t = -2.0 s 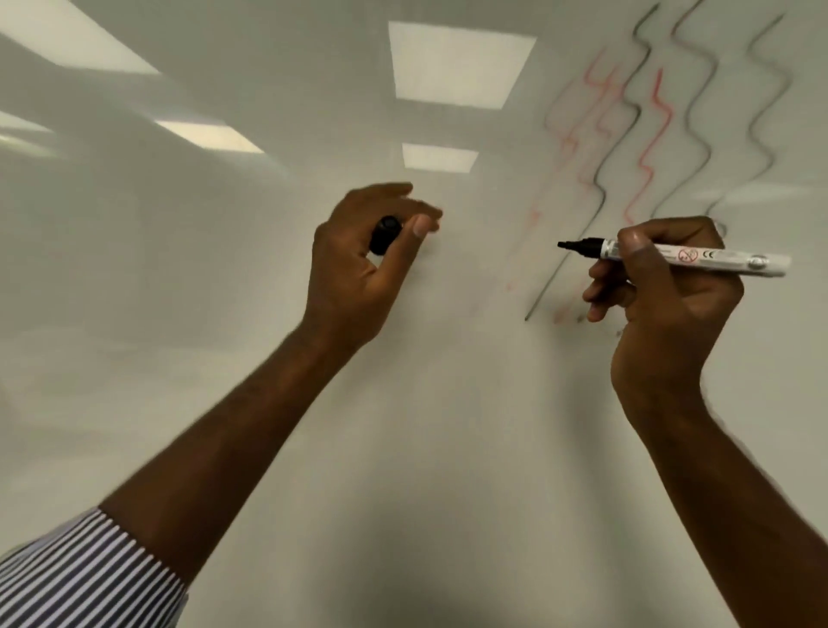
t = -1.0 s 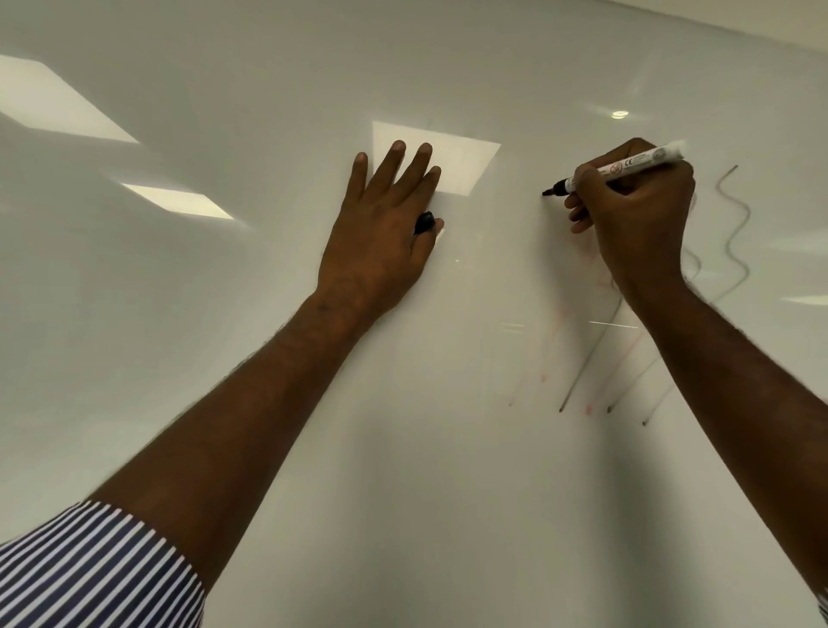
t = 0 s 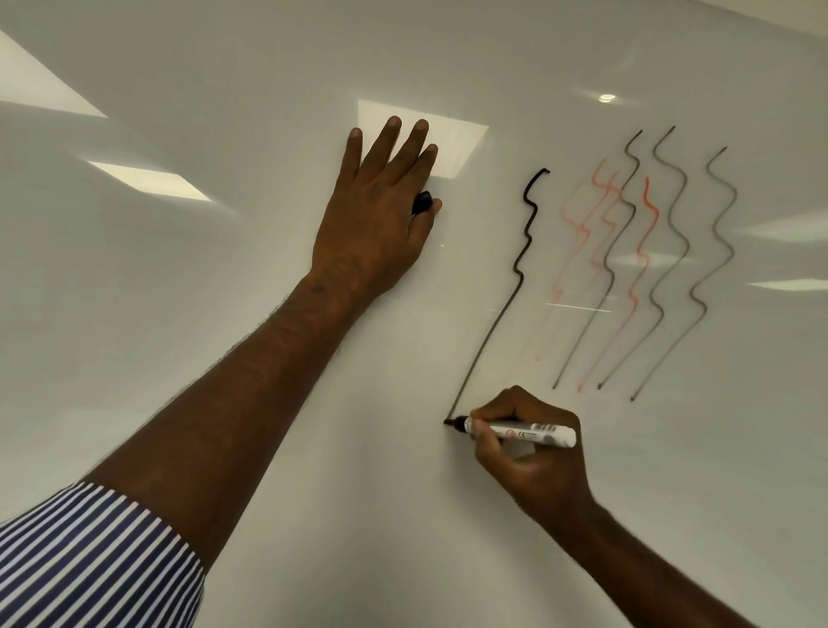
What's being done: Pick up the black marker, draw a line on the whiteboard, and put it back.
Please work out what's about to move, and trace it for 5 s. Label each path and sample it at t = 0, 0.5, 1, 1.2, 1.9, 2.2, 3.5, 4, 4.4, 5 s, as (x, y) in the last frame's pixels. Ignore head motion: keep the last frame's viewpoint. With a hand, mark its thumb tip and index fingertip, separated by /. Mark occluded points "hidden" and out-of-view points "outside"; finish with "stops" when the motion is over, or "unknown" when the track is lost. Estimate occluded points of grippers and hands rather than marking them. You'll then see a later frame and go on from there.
black marker with white barrel: (512, 431) (646, 173) (624, 229) (618, 264) (564, 354) (627, 185) (546, 451) (521, 585) outside outside
black marker cap: (422, 202) (422, 204) (422, 206) (420, 206) (420, 210) (419, 212) (395, 311) outside outside outside
left hand: (430, 194)/(425, 142) (433, 194)/(424, 144) (434, 197)/(423, 147) (432, 198)/(423, 147) (434, 200)/(424, 151) (430, 202)/(423, 153) (415, 298)/(408, 249) (379, 600)/(372, 523) outside outside
right hand: (471, 419)/(472, 425) (614, 161)/(612, 171) (587, 216)/(589, 225) (586, 249)/(590, 256) (523, 337)/(523, 349) (592, 170)/(596, 173) (510, 437)/(511, 441) (524, 585)/(509, 556) outside outside

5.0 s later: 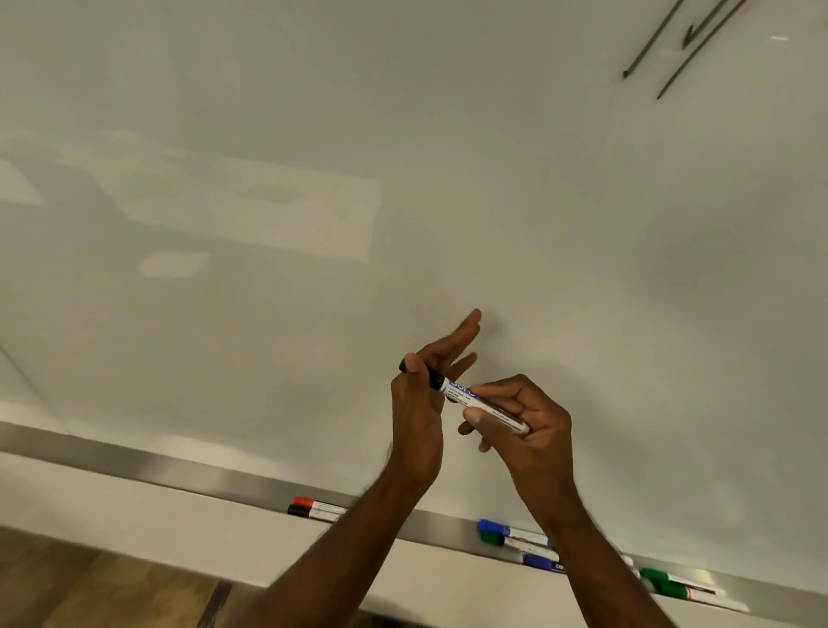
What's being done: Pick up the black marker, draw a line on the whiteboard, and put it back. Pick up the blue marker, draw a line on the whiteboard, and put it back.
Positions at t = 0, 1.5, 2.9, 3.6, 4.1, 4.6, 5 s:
black marker with white barrel: (471, 400) (322, 486) (331, 498) stops
black marker cap: (422, 373) (304, 479) (307, 492) stops
blue marker with white barrel: (554, 566) (554, 566) (554, 566) (554, 566) (554, 566) (557, 565) (570, 516)
blue marker cap: (537, 561) (537, 561) (537, 561) (537, 561) (537, 561) (531, 561) (536, 510)
left hand: (430, 341)/(464, 332) (296, 481)/(300, 473) (433, 495)/(435, 497) (541, 565)/(541, 546) (542, 562)/(535, 548) (541, 557)/(533, 545) (553, 513)/(553, 511)
right hand: (470, 404)/(470, 389) (356, 517)/(336, 496) (438, 552)/(430, 524) (573, 615)/(562, 573) (570, 604)/(560, 576) (565, 597)/(556, 567) (570, 523)/(563, 512)

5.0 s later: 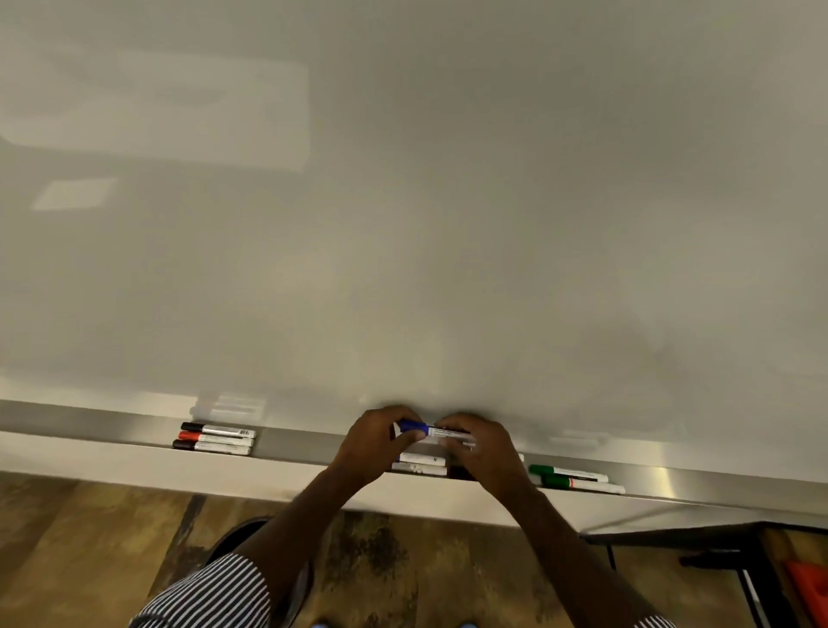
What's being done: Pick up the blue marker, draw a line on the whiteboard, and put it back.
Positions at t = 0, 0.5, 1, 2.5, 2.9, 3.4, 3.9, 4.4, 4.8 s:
blue marker with white barrel: (437, 431) (503, 333) (561, 221) hidden hidden hidden hidden hidden hidden
blue marker cap: (413, 426) (446, 329) (483, 227) hidden hidden hidden hidden hidden hidden
left hand: (422, 429)/(422, 428) (450, 314)/(458, 337) (478, 200)/(510, 162) unknown
right hand: (440, 437)/(436, 427) (497, 343)/(487, 316) (564, 213)/(525, 220) unknown

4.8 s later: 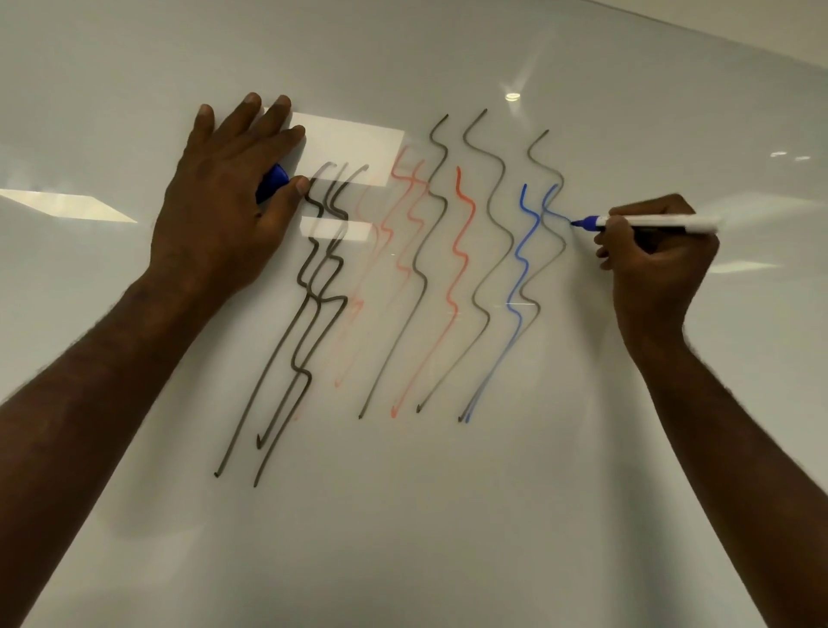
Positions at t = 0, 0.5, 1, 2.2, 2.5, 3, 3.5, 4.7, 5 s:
blue marker with white barrel: (646, 223) (596, 379) (648, 204) (453, 590) outside outside outside outside outside
blue marker cap: (272, 184) (270, 183) (270, 187) (166, 498) outside outside outside outside outside
left hand: (300, 175)/(290, 118) (298, 175)/(289, 120) (299, 179)/(288, 126) (204, 471)/(212, 419) outside outside outside outside outside
right hand: (608, 219)/(610, 220) (556, 367)/(555, 377) (617, 193)/(618, 194) (454, 578)/(434, 534) outside outside outside outside outside

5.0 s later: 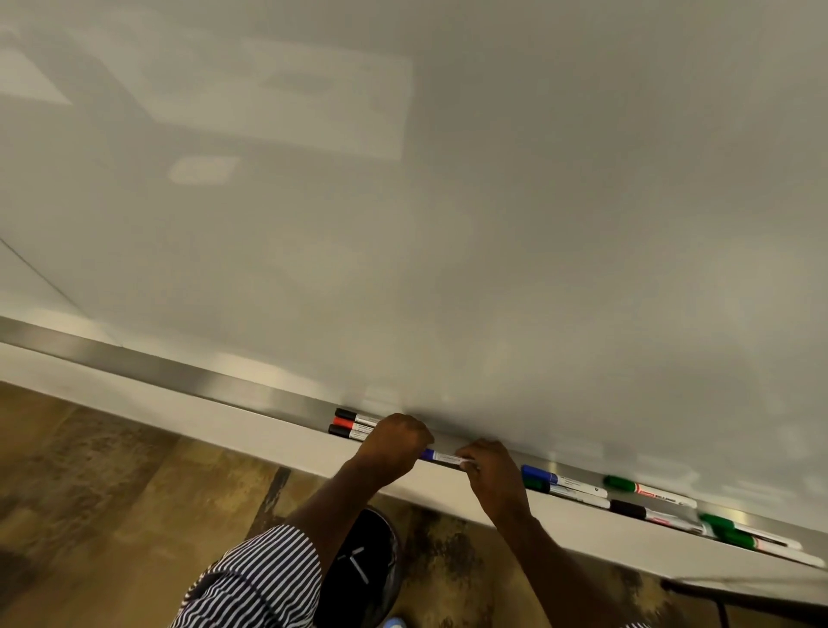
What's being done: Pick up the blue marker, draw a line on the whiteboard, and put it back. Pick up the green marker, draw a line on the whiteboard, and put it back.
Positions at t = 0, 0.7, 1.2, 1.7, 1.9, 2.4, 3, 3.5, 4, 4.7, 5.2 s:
green marker with white and silver barrel: (567, 493) (567, 493) (582, 495) (669, 471) (800, 448) outside outside hidden hidden hidden hidden
green marker cap: (534, 484) (534, 484) (548, 489) (589, 455) (667, 426) outside outside hidden hidden hidden hidden
left hand: (420, 448)/(425, 447) (511, 458)/(514, 453) (536, 494)/(541, 471) (598, 458)/(593, 453) (684, 420)/(673, 431) outside outside unknown
right hand: (465, 455)/(456, 454) (546, 484)/(536, 478) (584, 525)/(577, 497) (648, 473)/(649, 466) (757, 439)/(741, 430) outside outside unknown

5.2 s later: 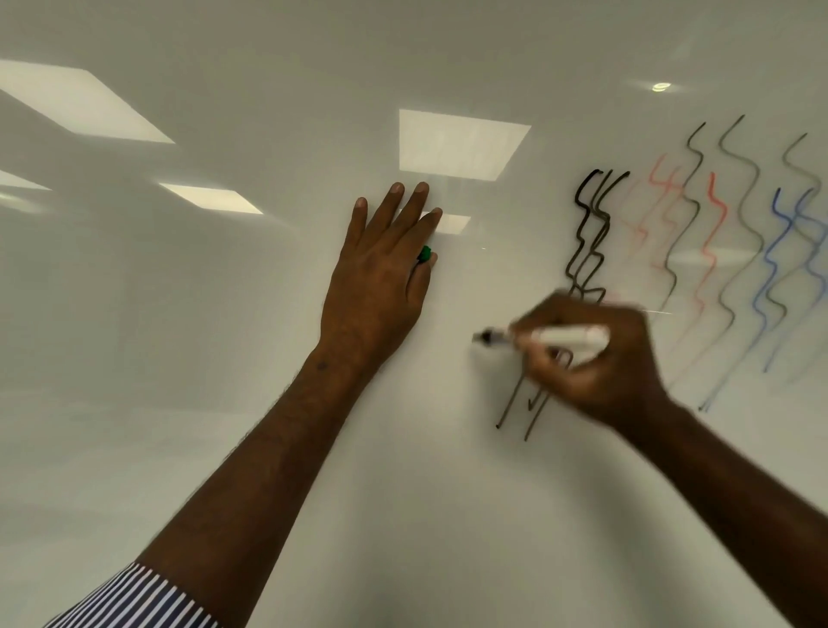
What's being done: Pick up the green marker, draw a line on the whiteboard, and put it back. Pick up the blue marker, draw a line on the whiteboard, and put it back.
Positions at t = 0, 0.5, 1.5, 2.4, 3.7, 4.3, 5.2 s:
green marker with white and silver barrel: (542, 338) (610, 192) (650, 160) (506, 473) outside outside hidden
green marker cap: (424, 254) (423, 254) (422, 260) (402, 326) outside outside hidden
left hand: (425, 250)/(428, 203) (426, 250)/(427, 207) (423, 256)/(427, 210) (417, 319)/(406, 275) outside/(375, 621) outside outside
right hand: (519, 328)/(512, 335) (585, 176)/(593, 184) (633, 143)/(636, 150) (489, 463)/(487, 464) outside outside outside

